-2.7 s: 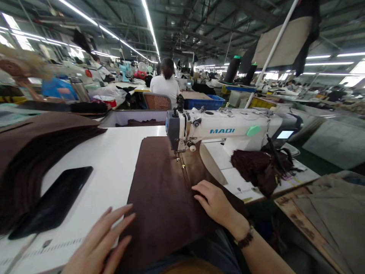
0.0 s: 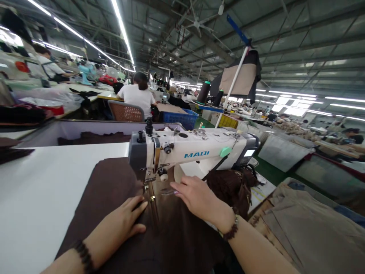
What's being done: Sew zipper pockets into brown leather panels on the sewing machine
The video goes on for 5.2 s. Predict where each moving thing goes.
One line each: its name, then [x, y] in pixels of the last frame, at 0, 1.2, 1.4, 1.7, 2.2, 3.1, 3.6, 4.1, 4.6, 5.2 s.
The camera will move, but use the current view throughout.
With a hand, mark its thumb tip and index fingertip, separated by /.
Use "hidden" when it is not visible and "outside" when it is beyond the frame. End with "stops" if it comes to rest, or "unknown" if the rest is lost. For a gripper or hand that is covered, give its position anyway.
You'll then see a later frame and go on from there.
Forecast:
brown leather panel with zipper: [143, 225] [147, 233] stops
pink-handled thread snips: [171, 193] [161, 188] [160, 188] [160, 189] [159, 189] [159, 189] [158, 189] [157, 189] [159, 188] [166, 208]
left hand: [147, 221]/[149, 204] [153, 224]/[153, 201] [153, 225]/[153, 199] [152, 227]/[152, 200] stops
right hand: [178, 193]/[174, 187] [162, 189]/[161, 184] [161, 190]/[160, 184] [159, 190]/[160, 184] [163, 190]/[159, 185] [161, 189]/[158, 185] [160, 190]/[157, 185] [160, 190]/[157, 188] [163, 188]/[161, 185] [167, 202]/[166, 207]

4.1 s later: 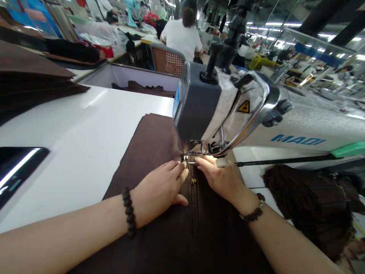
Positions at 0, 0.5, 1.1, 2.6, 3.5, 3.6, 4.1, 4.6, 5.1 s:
brown leather panel with zipper: [182, 207] [182, 208] [182, 209] [183, 210] [183, 209] [183, 209] [180, 210] [174, 216] [174, 219]
pink-handled thread snips: [197, 164] [199, 162] [207, 192] [200, 178] [235, 166] [233, 162] [225, 163] [250, 171] [250, 171]
left hand: [186, 205]/[187, 171] [186, 205]/[186, 171] [186, 205]/[184, 171] [186, 204]/[183, 174] [186, 203]/[185, 171] [186, 203]/[185, 171] [185, 203]/[182, 174] [184, 199]/[181, 174] [183, 204]/[180, 178]
right hand: [200, 165]/[195, 160] [204, 164]/[201, 159] [208, 183]/[205, 189] [199, 177]/[195, 180] [222, 168]/[226, 175] [226, 161]/[226, 163] [218, 165]/[219, 159] [196, 199]/[190, 176] [194, 205]/[187, 180]

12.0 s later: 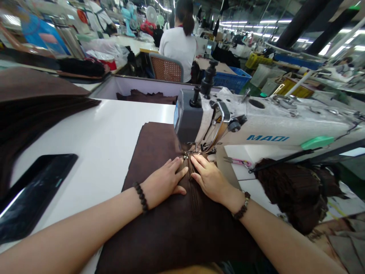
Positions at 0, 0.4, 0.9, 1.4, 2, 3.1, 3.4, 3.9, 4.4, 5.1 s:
brown leather panel with zipper: [180, 198] [179, 202] [180, 202] [180, 199] [180, 193] [179, 191] [179, 188] [179, 188] [178, 184] [177, 181]
left hand: [184, 192]/[187, 169] [185, 195]/[189, 180] [186, 198]/[190, 183] [186, 193]/[190, 178] [186, 182]/[190, 170] [185, 179]/[190, 172] [185, 177]/[191, 170] [186, 181]/[189, 172] [186, 195]/[190, 181] [185, 198]/[190, 187]
right hand: [193, 174]/[189, 158] [195, 175]/[191, 160] [195, 174]/[192, 160] [194, 171]/[191, 156] [193, 163]/[190, 158] [198, 162]/[189, 158] [193, 160]/[190, 158] [192, 159]/[191, 157] [192, 159]/[190, 157] [195, 170]/[190, 162]

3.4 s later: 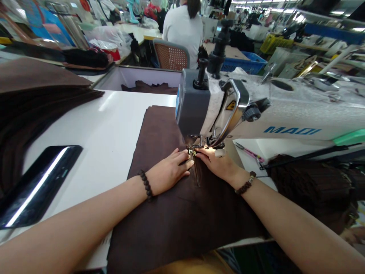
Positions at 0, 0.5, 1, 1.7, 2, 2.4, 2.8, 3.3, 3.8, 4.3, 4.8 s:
brown leather panel with zipper: [182, 183] [182, 183] [182, 178] [181, 176] [181, 177] [181, 175] [181, 171] [181, 162] [179, 160] stops
left hand: [189, 171]/[195, 164] [190, 176]/[194, 166] [190, 190]/[195, 176] [189, 193]/[195, 182] [190, 200]/[196, 185] [192, 202]/[198, 184] [191, 197]/[196, 182] [191, 183]/[196, 171] [192, 181]/[197, 171] stops
right hand: [198, 154]/[195, 151] [197, 153]/[196, 150] [197, 153]/[195, 151] [200, 165]/[195, 156] [204, 178]/[196, 167] [203, 180]/[196, 167] [202, 176]/[196, 164] [202, 164]/[194, 154] [201, 162]/[193, 152] [201, 162]/[194, 154] [204, 156]/[194, 155]

